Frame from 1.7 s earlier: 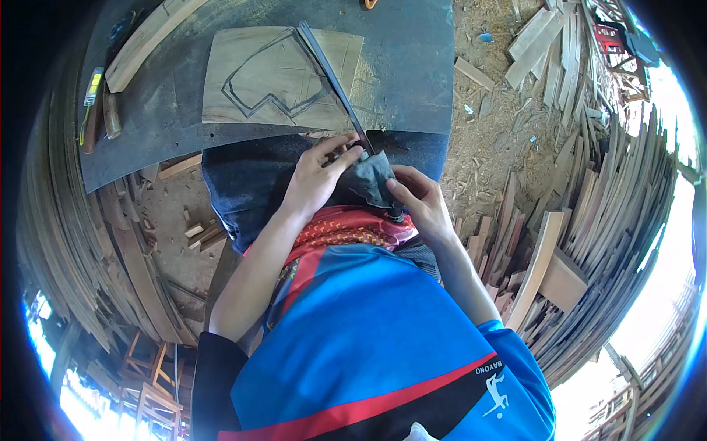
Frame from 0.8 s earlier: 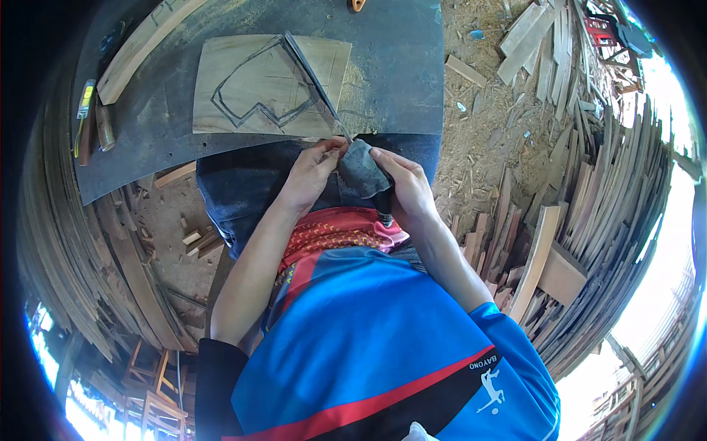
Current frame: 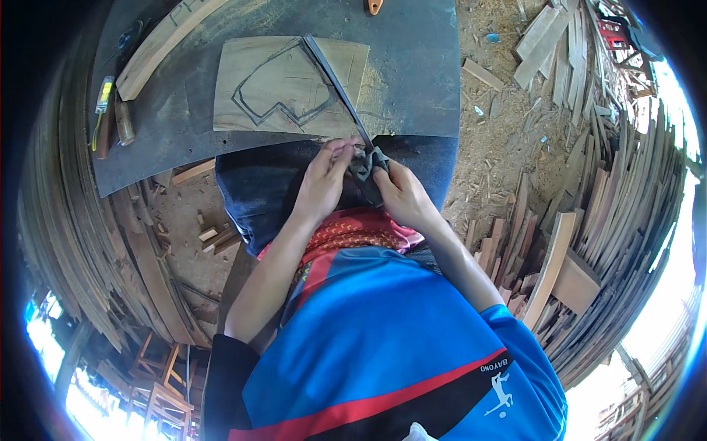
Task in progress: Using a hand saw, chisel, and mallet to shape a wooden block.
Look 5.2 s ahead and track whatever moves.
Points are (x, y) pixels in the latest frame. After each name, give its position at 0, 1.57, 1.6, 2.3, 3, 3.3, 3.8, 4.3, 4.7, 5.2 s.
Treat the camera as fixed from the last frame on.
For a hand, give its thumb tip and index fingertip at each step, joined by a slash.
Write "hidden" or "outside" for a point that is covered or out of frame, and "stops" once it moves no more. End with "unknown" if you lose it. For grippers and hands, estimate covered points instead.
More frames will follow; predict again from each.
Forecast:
hand saw with cloth-wrapped handle: (357, 121) (361, 142) (360, 142) (356, 121) (366, 134) (361, 132) (381, 134) (379, 134) (368, 125) (367, 132)
wooden block with drawn outline: (291, 86) (297, 73) (299, 72) (297, 71) (298, 79) (296, 75) (305, 73) (305, 72) (307, 70) (294, 72)
left hand: (349, 147)/(355, 145) (278, 42)/(265, 20) (281, 42)/(268, 20) (285, 42)/(271, 19) (289, 37)/(271, 20) (288, 46)/(275, 20) (292, 41)/(273, 18) (291, 41)/(272, 18) (293, 40)/(279, 17) (288, 38)/(270, 20)
right hand: (371, 169)/(370, 174) (366, 173)/(370, 178) (370, 181)/(375, 183) (371, 160)/(383, 165) (388, 186)/(397, 194) (390, 187)/(402, 190) (404, 183)/(419, 143) (400, 183)/(414, 159) (383, 164)/(393, 173) (394, 176)/(402, 184)

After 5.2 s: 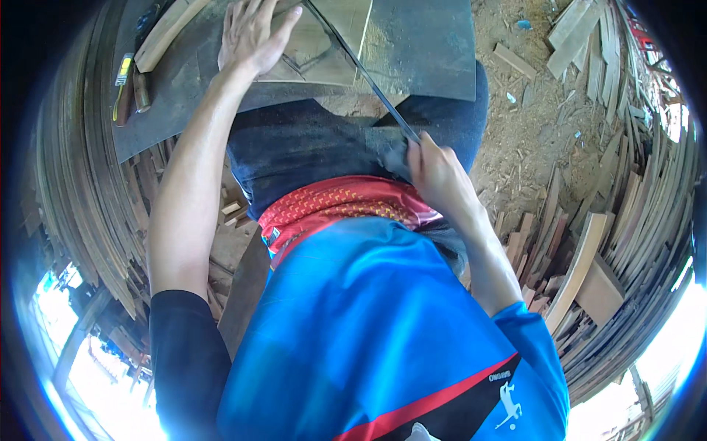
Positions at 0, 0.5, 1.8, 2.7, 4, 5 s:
hand saw with cloth-wrapped handle: (381, 97) (365, 81) (353, 107) (359, 95) (375, 96) (371, 82)
wooden block with drawn outline: (304, 37) (309, 39) (290, 44) (302, 44) (307, 48) (312, 38)
left hand: (296, 6)/outside outside (275, 9)/outside (293, 0)/outside (288, 2)/outside outside
right hand: (409, 144)/(418, 154) (376, 120)/(387, 131) (370, 153)/(379, 164) (369, 144)/(378, 147) (391, 156)/(392, 147) (370, 132)/(379, 133)

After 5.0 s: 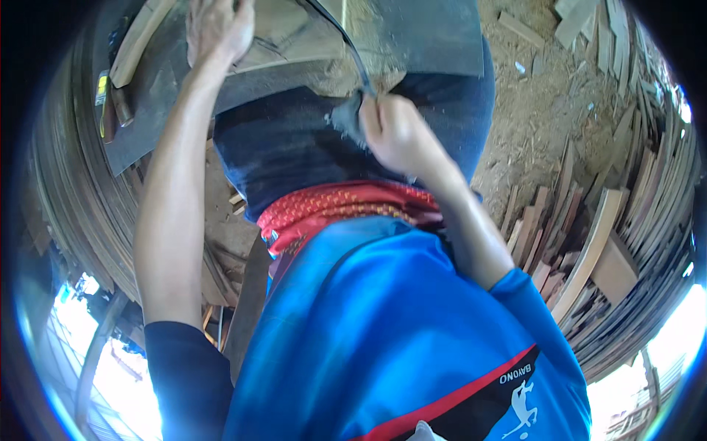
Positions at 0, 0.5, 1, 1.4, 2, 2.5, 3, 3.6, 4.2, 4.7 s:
hand saw with cloth-wrapped handle: (358, 63) (352, 100) (336, 66) (352, 88) (345, 77) (332, 66) (343, 89) (345, 94) (342, 75) (336, 64)
wooden block with drawn outline: (287, 24) (276, 44) (283, 39) (295, 41) (286, 34) (286, 29) (280, 29) (283, 32) (287, 26) (289, 22)
right hand: (363, 117)/(373, 117) (366, 145)/(377, 147) (354, 122)/(362, 117) (388, 147)/(390, 145) (384, 124)/(392, 133) (348, 121)/(362, 125) (379, 137)/(384, 146) (364, 141)/(377, 147) (376, 134)/(385, 138) (346, 117)/(361, 127)

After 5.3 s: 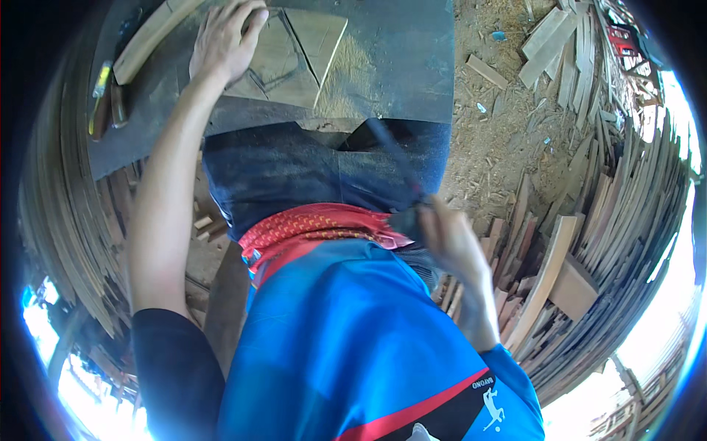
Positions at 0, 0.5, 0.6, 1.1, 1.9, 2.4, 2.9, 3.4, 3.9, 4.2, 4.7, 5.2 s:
hand saw with cloth-wrapped handle: (404, 169) (417, 80) (409, 38) outside outside stops
wooden block with drawn outline: (282, 55) (275, 56) (275, 56) (273, 65) (225, 64) (226, 62) (225, 65) (220, 63) (237, 66) (237, 68) (204, 57) (182, 39)
paintbrush with orange handle: hidden outside outside outside outside (266, 27) (248, 75) (222, 74) (180, 62) (195, 27) (247, 41) (218, 80)
left hand: (264, 14)/(261, 3) (339, 117)/(318, 57) (329, 121)/(306, 65) (383, 69)/(361, 40) (214, 135)/(221, 146) (238, 118)/(252, 139) (242, 120)/(256, 140) (245, 120)/(259, 140) (254, 120)/(265, 140) (254, 123)/(266, 140) (225, 117)/(229, 136) (180, 114)/(162, 95)
right hand: (421, 212)/(426, 214) (450, 115)/(458, 111) (442, 86)/(453, 79) outside outside (290, 41)/(277, 31) (284, 77)/(270, 77) (246, 56)/(240, 65) (192, 50)/(199, 54) (215, 24)/(213, 23) (278, 27)/(275, 35) (265, 66)/(236, 54)

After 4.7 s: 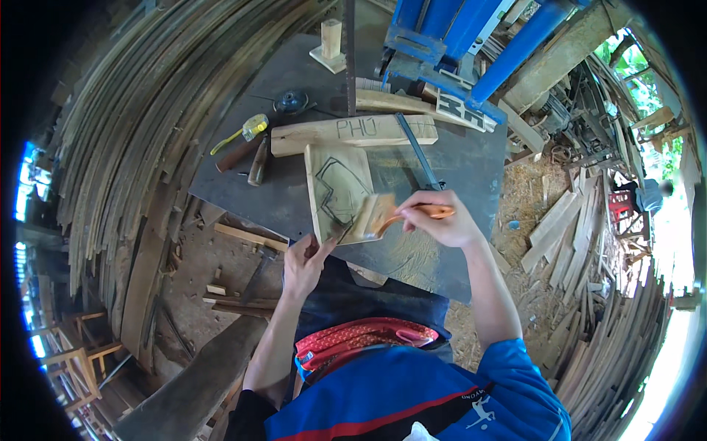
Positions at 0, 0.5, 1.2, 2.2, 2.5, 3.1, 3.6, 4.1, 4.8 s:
wooden block with drawn outline: (341, 192) (342, 173) (327, 181) (356, 179) (370, 189) (359, 187) (355, 192) (360, 198) (352, 185)
paintbrush with orange handle: (393, 216) (375, 233) (337, 253) (436, 172) (443, 167) (377, 219) (384, 219) (419, 175) (377, 226)
left hand: (332, 240)/(324, 253) (316, 223)/(307, 198) (291, 202)/(282, 181) (358, 210)/(338, 175) (357, 227)/(349, 195) (340, 233)/(335, 194) (345, 230)/(336, 197) (349, 239)/(345, 202) (339, 231)/(332, 196)
right hand: (406, 214)/(401, 217) (394, 235)/(383, 220) (354, 255)/(350, 251) (431, 200)/(425, 191) (439, 194)/(432, 183) (393, 228)/(389, 214) (393, 220)/(396, 209) (409, 215)/(411, 208) (408, 218)/(400, 215)

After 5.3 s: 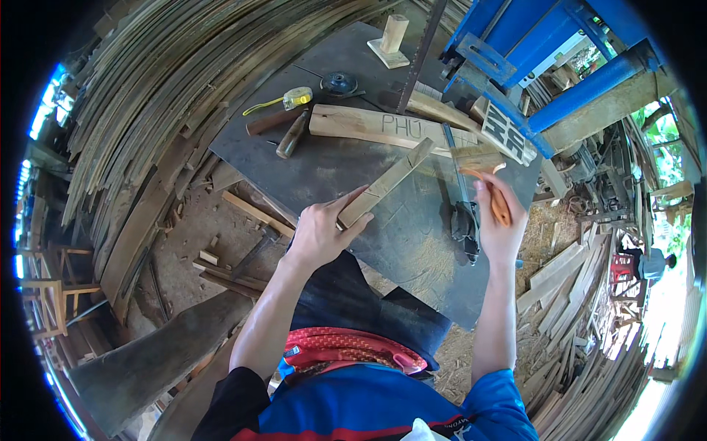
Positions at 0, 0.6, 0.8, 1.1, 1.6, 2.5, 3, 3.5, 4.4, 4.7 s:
hand saw with cloth-wrapped handle: (461, 183) (461, 183) (461, 183) (461, 183) (461, 183) (461, 183) (461, 183) (462, 174) (483, 190) (484, 188)
wooden block with drawn outline: (383, 184) (358, 188) (362, 191) (363, 191) (364, 202) (365, 212) stops
paintbrush with orange handle: (486, 176) (452, 204) (401, 246) (394, 252) (476, 236) (441, 220) (430, 217) stops
chisel with light wooden handle: (295, 132) (295, 132) (295, 132) (295, 132) (295, 132) (295, 132) (295, 132) (294, 123) (314, 207) (324, 218)
left hand: (365, 219)/(361, 188) (319, 189)/(324, 189) (317, 195)/(326, 195) (318, 200)/(326, 201) (325, 218)/(317, 233) (334, 237)/(316, 264) (285, 150)/(270, 152) (290, 140)/(271, 134) (291, 167)/(287, 180) (311, 198)/(306, 204)
right hand: (471, 194)/(470, 185) (442, 226)/(440, 216) (423, 252)/(420, 241) (410, 262)/(407, 250) (482, 245)/(481, 238) (440, 246)/(446, 219) (454, 257)/(441, 225) (465, 232)/(469, 215) (488, 205)/(499, 202) (482, 149)/(502, 131)

